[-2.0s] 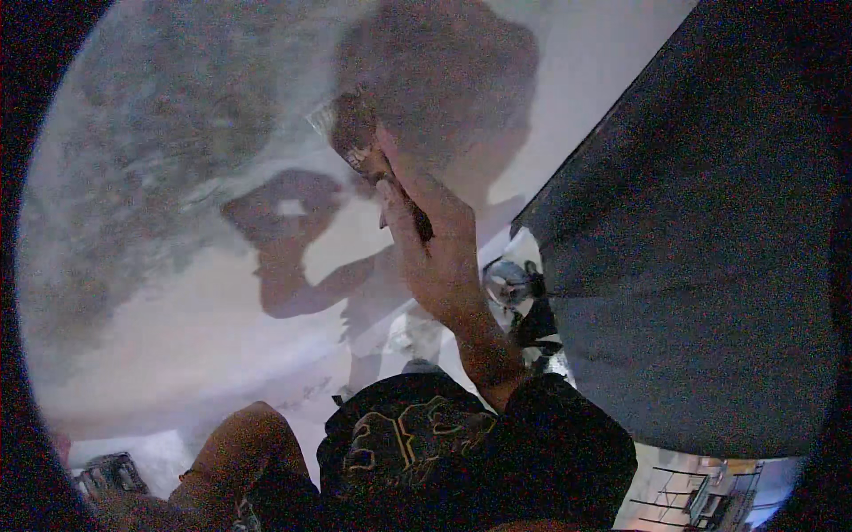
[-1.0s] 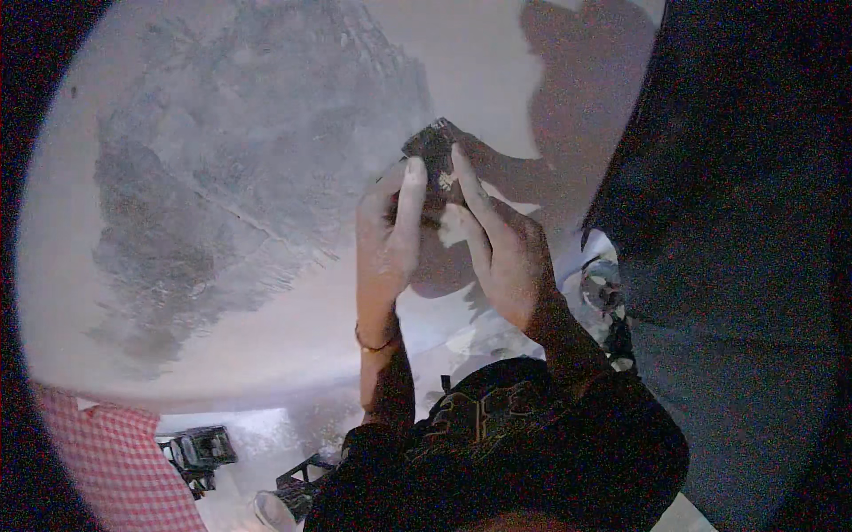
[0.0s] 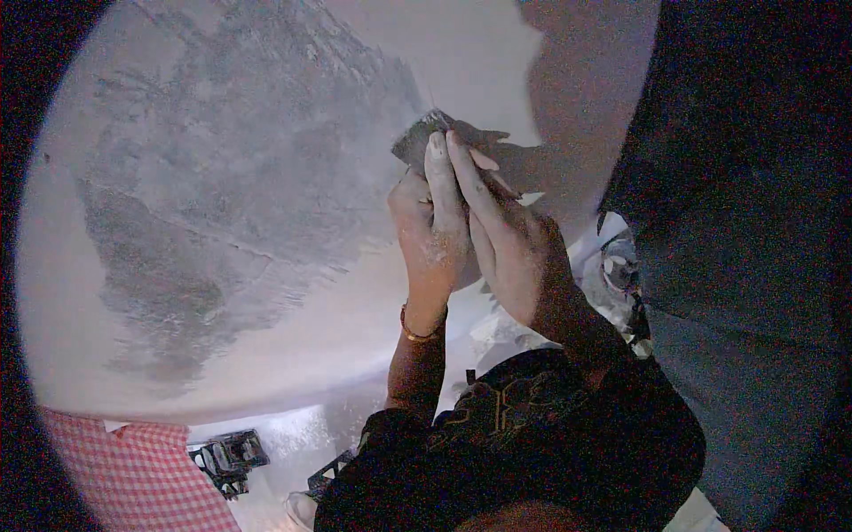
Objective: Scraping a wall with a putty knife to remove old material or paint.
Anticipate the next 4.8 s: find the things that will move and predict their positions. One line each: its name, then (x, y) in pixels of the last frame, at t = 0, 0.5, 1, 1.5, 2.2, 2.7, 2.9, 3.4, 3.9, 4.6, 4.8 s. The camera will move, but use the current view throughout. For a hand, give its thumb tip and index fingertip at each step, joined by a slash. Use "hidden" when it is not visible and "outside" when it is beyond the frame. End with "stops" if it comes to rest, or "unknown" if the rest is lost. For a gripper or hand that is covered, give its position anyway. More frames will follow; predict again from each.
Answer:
metal putty knife with dark handle: (445, 172) (442, 174) (436, 183) (450, 173) (452, 175) (450, 181) (455, 171) (445, 154) (454, 178) (437, 140) (447, 154)
left hand: (442, 151)/(434, 139) (441, 147)/(472, 167) (433, 157)/(453, 181) (435, 141)/(460, 178) (447, 139)/(478, 169) (444, 159)/(479, 172) (453, 144)/(500, 160) (438, 133)/(485, 152) (443, 159)/(466, 181) (433, 135)/(455, 153) (436, 127)/(456, 143)
right hand: (477, 213)/(458, 149) (477, 217)/(457, 146) (476, 225)/(454, 157) (482, 205)/(460, 138) (491, 211)/(467, 140) (484, 219)/(462, 154) (487, 221)/(465, 160) (479, 197)/(457, 121) (473, 210)/(460, 141) (470, 184)/(450, 105) (464, 172)/(448, 93)

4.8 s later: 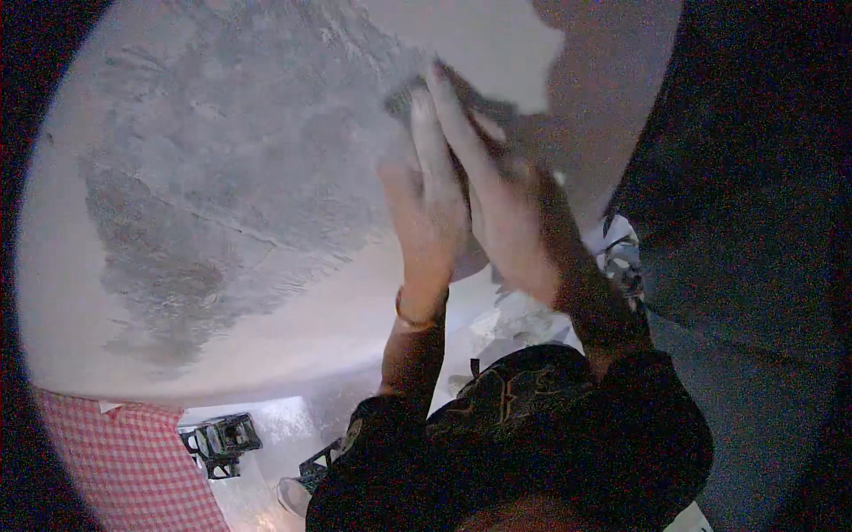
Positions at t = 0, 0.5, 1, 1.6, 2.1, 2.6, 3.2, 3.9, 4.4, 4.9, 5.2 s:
metal putty knife with dark handle: (438, 132) (459, 158) (470, 138) (494, 184) (477, 227) (466, 238) (472, 246) (476, 219) (464, 226) (465, 217) (467, 218)
left hand: (427, 101)/(451, 122) (442, 128)/(464, 161) (472, 137)/(482, 165) (496, 173)/(505, 198) (470, 245)/(485, 242) (460, 308)/(452, 262) (472, 296)/(475, 277) (491, 244)/(494, 238) (463, 241)/(439, 233) (496, 254)/(492, 248) (502, 265)/(502, 253)
right hand: (457, 153)/(440, 62) (475, 167)/(465, 76) (489, 178)/(475, 100) (503, 199)/(499, 127) (488, 249)/(481, 182) (466, 259)/(486, 198) (483, 239)/(496, 207) (472, 190)/(462, 212) (464, 185)/(450, 225) (465, 186)/(457, 218) (463, 185)/(460, 222)

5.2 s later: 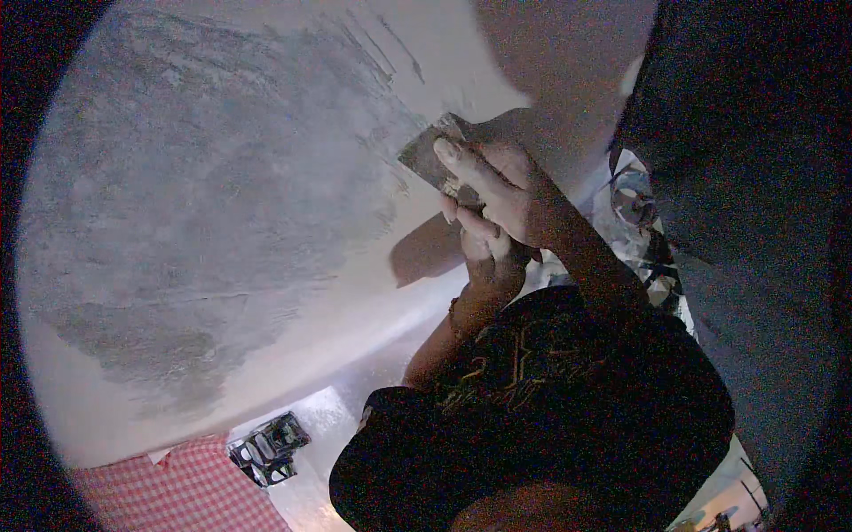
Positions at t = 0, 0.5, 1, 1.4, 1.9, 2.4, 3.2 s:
metal putty knife with dark handle: (459, 189) (461, 190) (455, 195) (476, 194) (473, 173) (463, 149) (486, 167)
left hand: (512, 234)/(509, 216) (503, 216)/(500, 216) (511, 221)/(499, 217) (518, 213)/(524, 213) (510, 182)/(511, 180) (534, 214)/(514, 179) (514, 181)/(525, 179)
right hand: (445, 155)/(452, 198) (433, 150)/(436, 192) (422, 141)/(434, 197) (441, 129)/(461, 184) (460, 127)/(458, 164) (449, 126)/(446, 156) (464, 125)/(459, 145)

